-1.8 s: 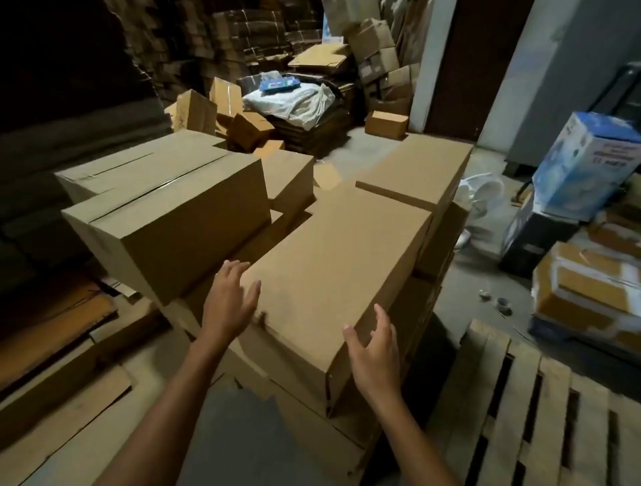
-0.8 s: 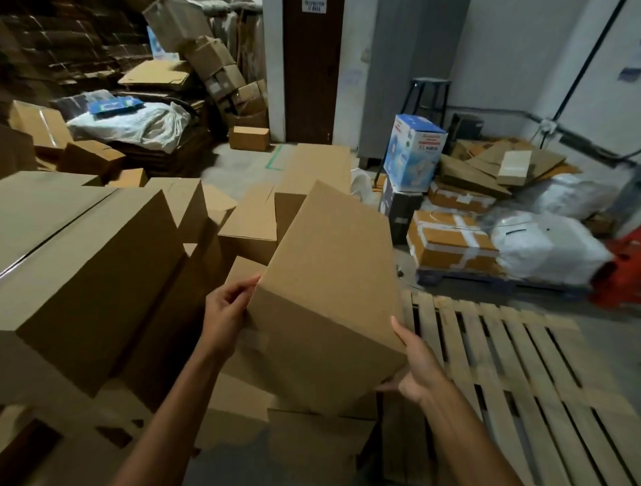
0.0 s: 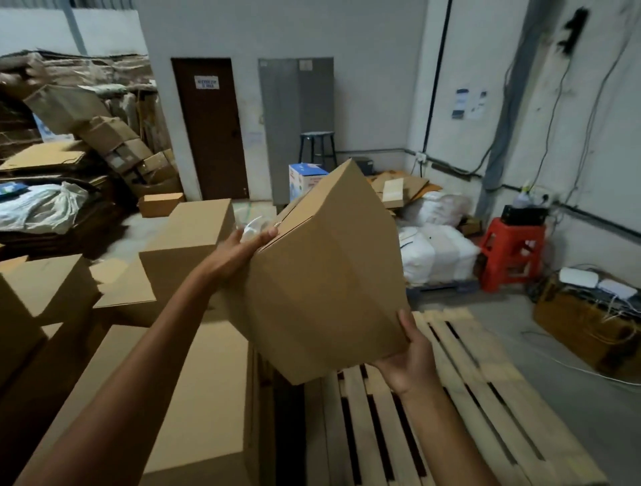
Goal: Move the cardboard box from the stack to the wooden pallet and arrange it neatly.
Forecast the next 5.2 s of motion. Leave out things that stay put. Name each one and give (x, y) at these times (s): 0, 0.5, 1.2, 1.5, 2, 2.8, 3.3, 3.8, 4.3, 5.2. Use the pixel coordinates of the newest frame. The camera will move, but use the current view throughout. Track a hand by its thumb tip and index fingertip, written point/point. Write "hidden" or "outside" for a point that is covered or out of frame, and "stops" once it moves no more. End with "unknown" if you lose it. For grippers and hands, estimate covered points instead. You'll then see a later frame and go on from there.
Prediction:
long brown cardboard box: (320, 276) (357, 256) (371, 287) (374, 282) (350, 295) (330, 338) (323, 327) (322, 326) (323, 326) (319, 320)
left hand: (276, 228)/(258, 232) (295, 221)/(306, 225) (335, 242)/(337, 249) (347, 258)/(351, 259) (326, 291)/(323, 288) (313, 353)/(306, 350) (307, 338)/(298, 333) (306, 338)/(297, 332) (307, 338)/(298, 332) (314, 302)/(306, 293)
right hand: (396, 310)/(384, 297) (432, 277)/(421, 270) (410, 232)/(406, 257) (402, 259)/(404, 274) (373, 295)/(379, 304) (351, 360)/(357, 346) (336, 349)/(346, 331) (339, 357)/(345, 331) (350, 354)/(343, 330) (338, 316)/(346, 303)

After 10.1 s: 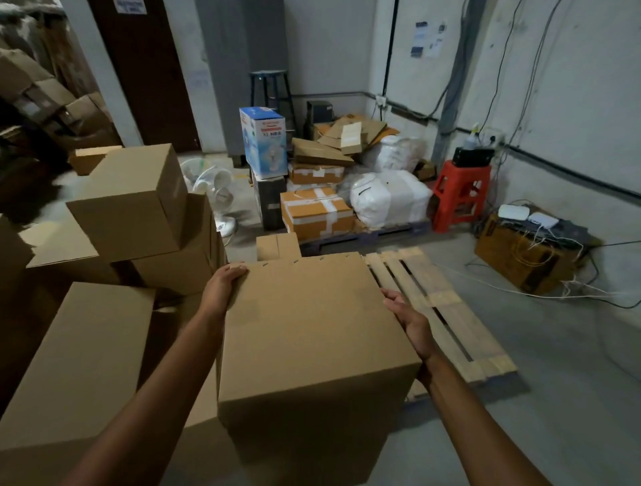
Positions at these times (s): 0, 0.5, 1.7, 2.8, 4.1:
long brown cardboard box: (312, 356) (344, 284) (389, 237) (351, 231) (334, 268)
left hand: (246, 267)/(249, 269) (286, 224)/(287, 223) (350, 180)/(343, 211) (325, 222)/(328, 227) (318, 299)/(307, 274)
right hand: (383, 304)/(372, 293) (394, 214)/(381, 220) (413, 169)/(407, 180) (374, 217)/(377, 230) (345, 300)/(347, 275)

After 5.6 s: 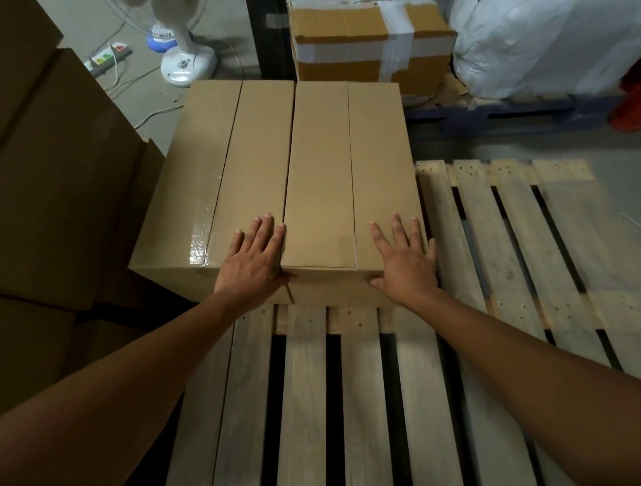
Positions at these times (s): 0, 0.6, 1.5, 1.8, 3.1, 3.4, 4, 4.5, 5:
long brown cardboard box: (351, 190) (352, 192) (340, 180) stops

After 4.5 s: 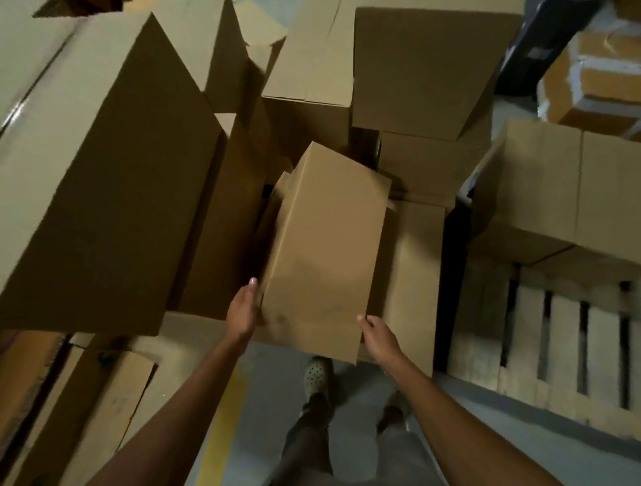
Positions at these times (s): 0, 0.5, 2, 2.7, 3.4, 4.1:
long brown cardboard box: (320, 251) (328, 247) (605, 410) outside outside outside
left hand: (254, 278)/(269, 291) (251, 278)/(265, 276) outside outside outside outside
right hand: (359, 313)/(364, 318) (341, 314)/(360, 321) unknown

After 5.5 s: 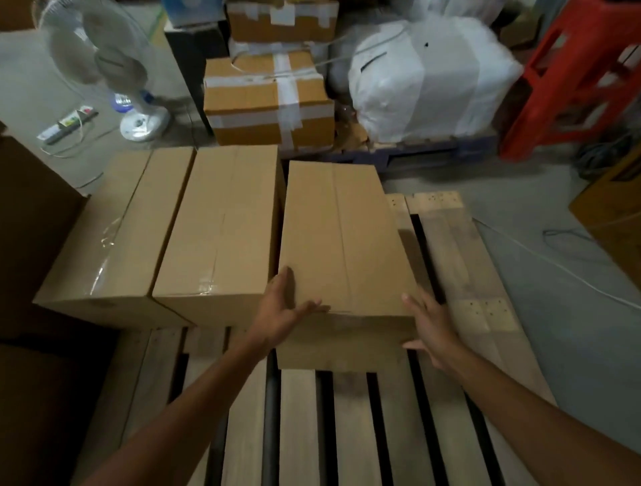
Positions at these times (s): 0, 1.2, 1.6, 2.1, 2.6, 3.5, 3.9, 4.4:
long brown cardboard box: (343, 261) (318, 229) (316, 226) stops
left hand: (323, 298)/(290, 264) (279, 307)/(274, 261) (275, 301)/(269, 259) (269, 297)/(263, 264) (269, 298)/(264, 263) (242, 248)/(230, 204) outside unknown
right hand: (404, 292)/(415, 282) (347, 307)/(354, 252) (343, 301)/(351, 247) (340, 302)/(348, 248) (346, 302)/(345, 252) (290, 256)/(313, 206) (105, 148)/(239, 36) unknown

